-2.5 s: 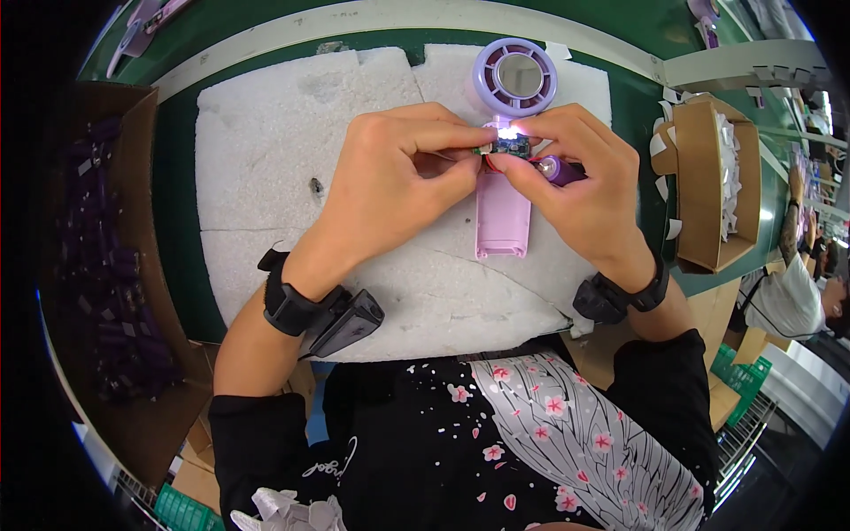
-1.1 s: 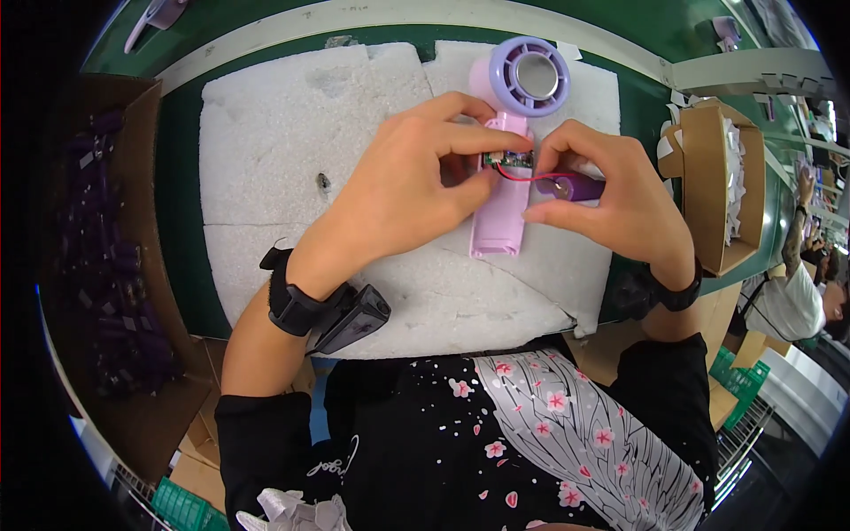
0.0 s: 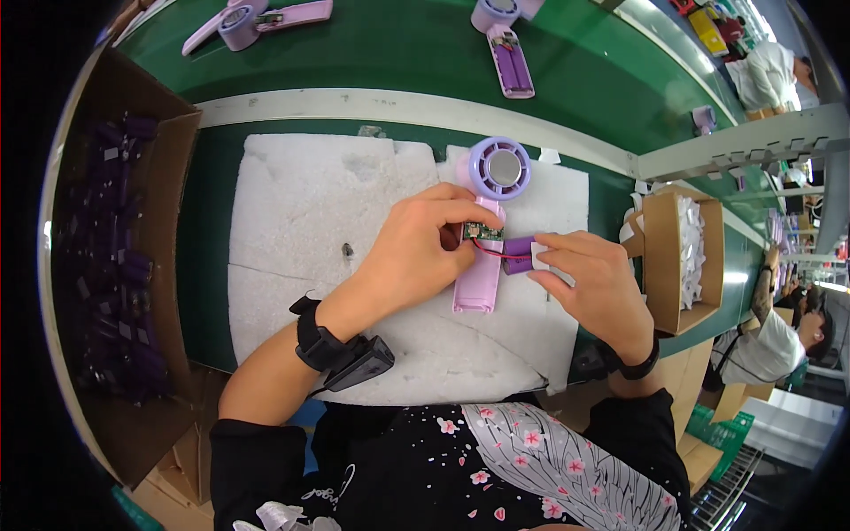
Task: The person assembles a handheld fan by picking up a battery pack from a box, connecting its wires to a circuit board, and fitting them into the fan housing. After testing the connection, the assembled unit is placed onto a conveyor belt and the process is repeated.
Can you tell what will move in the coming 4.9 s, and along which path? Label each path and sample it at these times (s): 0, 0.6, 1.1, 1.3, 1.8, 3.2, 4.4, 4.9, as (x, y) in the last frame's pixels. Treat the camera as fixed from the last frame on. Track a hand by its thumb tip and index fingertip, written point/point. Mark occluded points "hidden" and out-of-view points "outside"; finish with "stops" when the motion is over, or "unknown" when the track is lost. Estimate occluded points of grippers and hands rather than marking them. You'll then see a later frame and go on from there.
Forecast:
lilac handheld fan with open housing: (485, 223) (488, 217) (476, 195) (476, 198) (480, 201) (478, 201) (482, 200) (500, 230)
purple battery pack: (526, 255) (532, 247) (523, 233) (532, 266) (534, 277) (482, 257) (479, 251) (497, 284)
small green circuit board: (483, 231) (490, 223) (478, 198) (479, 202) (482, 208) (486, 205) (477, 208) (501, 237)
left hand: (457, 247)/(491, 224) (467, 236)/(501, 211) (460, 212)/(488, 185) (459, 214)/(489, 188) (466, 224)/(493, 190) (457, 204)/(487, 186) (471, 250)/(489, 200) (492, 272)/(512, 221)
right hand: (546, 268)/(546, 259) (558, 259)/(558, 249) (518, 246)/(515, 202) (525, 271)/(516, 217) (561, 333)/(511, 232) (495, 291)/(497, 251) (482, 267)/(506, 243) (505, 267)/(511, 248)

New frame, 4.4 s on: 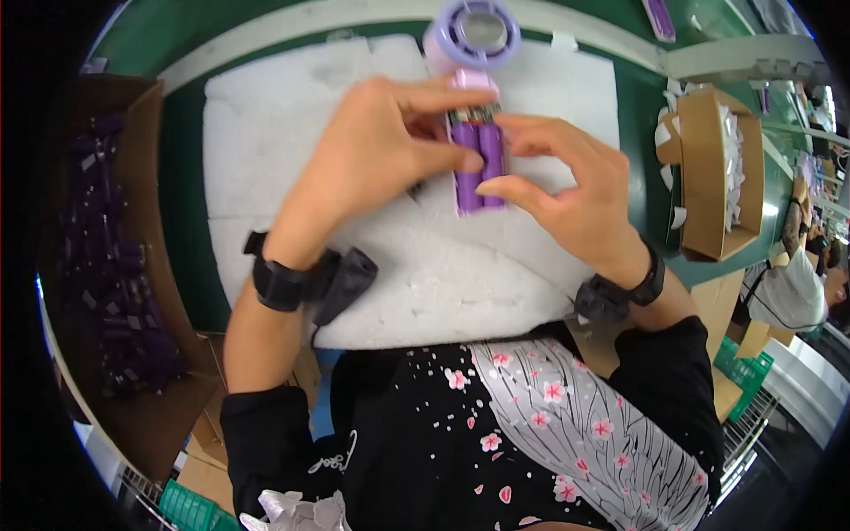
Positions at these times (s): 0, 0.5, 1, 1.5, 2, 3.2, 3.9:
lilac handheld fan with open housing: (474, 104) (502, 138) (553, 10) outside outside hidden hidden
purple battery pack: (478, 166) (506, 203) (555, 48) outside outside hidden hidden
small green circuit board: (474, 115) (508, 148) hidden hidden hidden hidden hidden
lilac handheld fan with open housing: outside outside outside outside (520, 80) (482, 179) (482, 179)
left hand: (472, 165)/(488, 105) (500, 189)/(520, 128) (503, 142)/(516, 76) (504, 86)/(518, 49) (199, 101)/(192, 77) (488, 139)/(497, 89) (473, 185)/(486, 125)
right hand: (488, 184)/(513, 153) (516, 182)/(521, 160) (556, 84)/(568, 20) outside (566, 123)/(585, 115) (543, 171)/(563, 138) (597, 125)/(572, 116)

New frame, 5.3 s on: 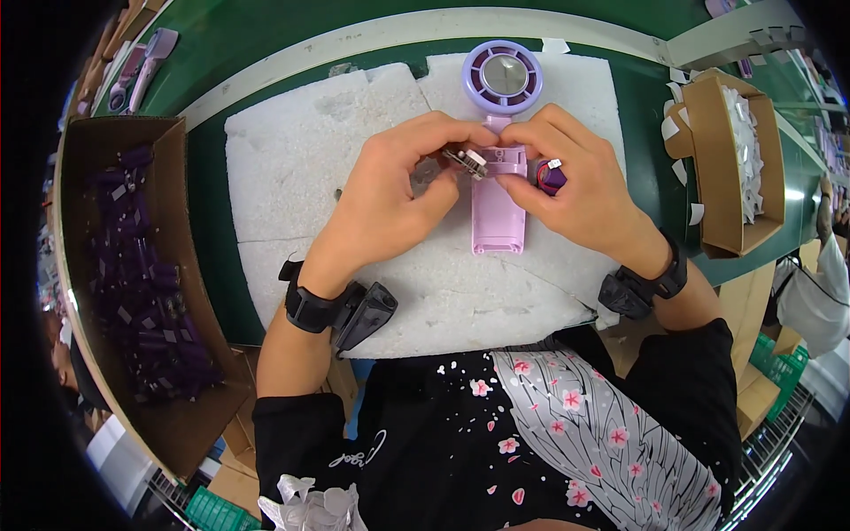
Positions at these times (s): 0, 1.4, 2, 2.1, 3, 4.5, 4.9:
purple battery pack: (551, 177) (553, 178) (558, 190) (555, 189) (556, 194) hidden (562, 187)
small green circuit board: (466, 161) (471, 181) (470, 170) (468, 164) (470, 167) hidden (470, 171)
left hand: (475, 178)/(484, 145) (448, 184)/(463, 165) (457, 188)/(475, 151) (461, 190)/(479, 153) (446, 188)/(478, 178) (494, 185)/(491, 175) (490, 187)/(494, 175)
right hand: (510, 180)/(507, 146) (514, 177)/(506, 146) (520, 175)/(506, 152) (517, 176)/(501, 155) (521, 188)/(508, 174) (519, 186)/(516, 173) (509, 191)/(509, 174)

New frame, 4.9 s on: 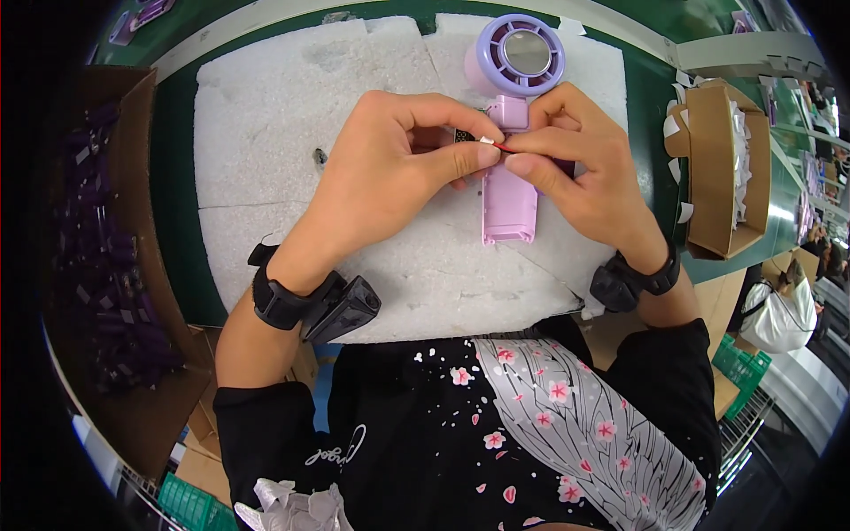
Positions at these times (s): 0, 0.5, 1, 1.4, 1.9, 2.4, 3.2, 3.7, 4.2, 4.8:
purple battery pack: (563, 165) (565, 161) (561, 161) (559, 162) (561, 161) (553, 175) (550, 182) (557, 191) stops
small green circuit board: (467, 138) (473, 135) (480, 123) (483, 122) (485, 121) (500, 126) (518, 120) (520, 122) (521, 129) (514, 135)
left hand: (489, 157)/(492, 145) (482, 162)/(501, 126) (472, 161)/(482, 116) (473, 157)/(483, 116) (480, 158)/(490, 117) (480, 148)/(507, 107) (472, 139)/(491, 111) (483, 142)/(503, 104) (484, 143)/(510, 106) (475, 137)/(513, 112)
right hand: (506, 164)/(508, 146) (512, 162)/(508, 146) (512, 159)/(509, 143) (513, 161)/(507, 142) (515, 151)/(511, 138) (517, 142)/(518, 100) (511, 139)/(517, 97) (529, 130)/(534, 98) (534, 137)/(531, 112) (530, 137)/(541, 107)

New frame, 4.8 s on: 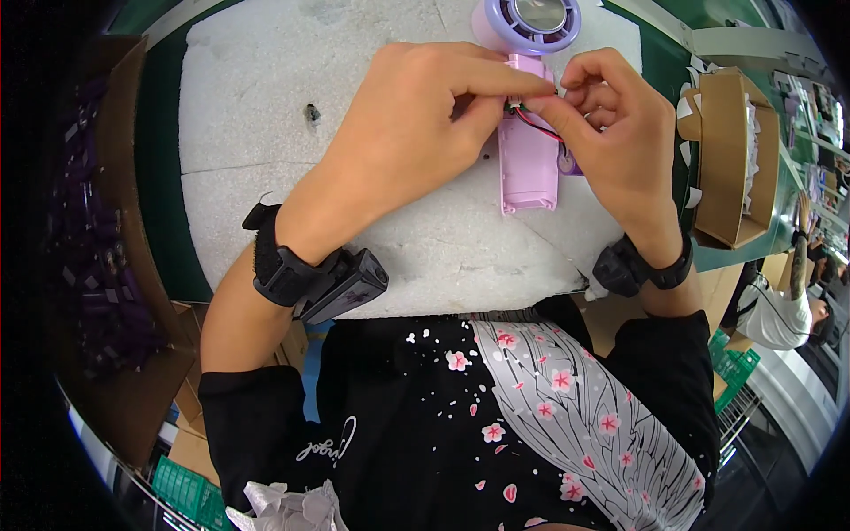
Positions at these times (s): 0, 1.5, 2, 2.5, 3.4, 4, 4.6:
lilac handheld fan with open housing: (529, 93) (512, 90) (470, 81) (472, 68) (485, 71) (491, 73) (499, 73)
purple battery pack: (571, 161) (571, 134) (538, 116) (549, 112) (572, 165) (503, 152) (507, 145)
small green circuit board: (522, 102) (512, 106) (476, 87) (477, 76) (498, 81) (504, 83) (504, 78)
left hand: (481, 101)/(521, 78) (485, 118)/(526, 91) (446, 105)/(485, 74) (443, 89)/(480, 56) (472, 104)/(495, 66) (464, 97)/(508, 63) (466, 99)/(519, 68)
right hand: (539, 106)/(552, 75) (583, 143)/(587, 136) (551, 137)/(558, 120) (703, 117)/(715, 97) (591, 235)/(525, 99) (509, 204)/(504, 120) (511, 200)/(530, 165)

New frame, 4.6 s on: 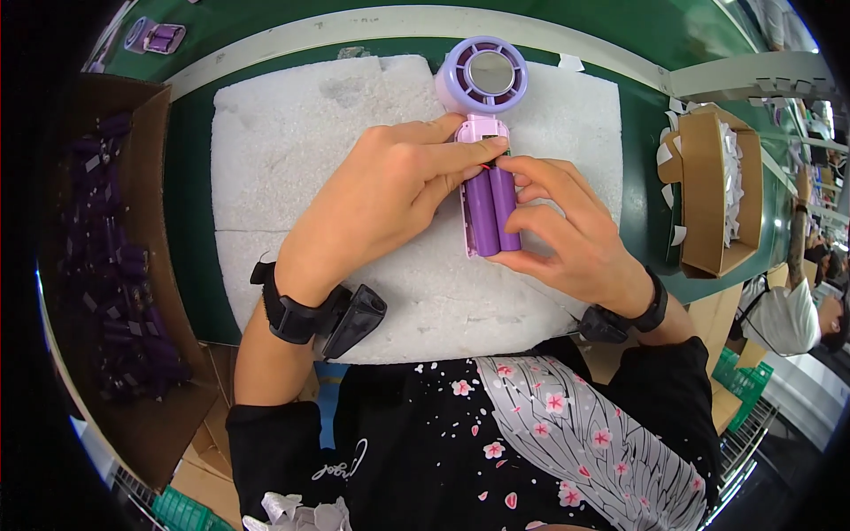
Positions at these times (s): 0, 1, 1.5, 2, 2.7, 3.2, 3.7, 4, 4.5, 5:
lilac handheld fan with open housing: (485, 143) (492, 153) outside outside outside outside hidden hidden hidden hidden
purple battery pack: (493, 210) (491, 218) outside outside outside outside hidden hidden hidden hidden
small green circuit board: (489, 149) (492, 167) outside hidden hidden hidden hidden hidden hidden hidden
lilac handheld fan with open housing: outside outside outside outside (565, 130) (518, 139) (502, 160) (503, 139) (517, 151) (515, 151)
purple battery pack: hidden hidden hidden hidden hidden (158, 234) (598, 152) (566, 154) (548, 204) (532, 211)
small green circuit board: hidden hidden hidden hidden (546, 155) (492, 164) (465, 194) (471, 186) (478, 177) (486, 192)
left hand: (457, 169)/(501, 138) (480, 212)/(503, 146) (414, 112)/(410, 54) (449, 108)/(461, 80) (204, 135)/(178, 111) (176, 248)/(160, 218) (482, 216)/(516, 140) (485, 181)/(486, 118) (462, 179)/(483, 158) (458, 192)/(485, 174)
right hand: (501, 257)/(515, 225) (511, 216)/(501, 181) (463, 11)/outside outside (561, 120)/(566, 127) (531, 137)/(538, 132) (585, 152)/(534, 137) (525, 147)/(544, 141) (515, 175)/(532, 163) (514, 196)/(515, 177)

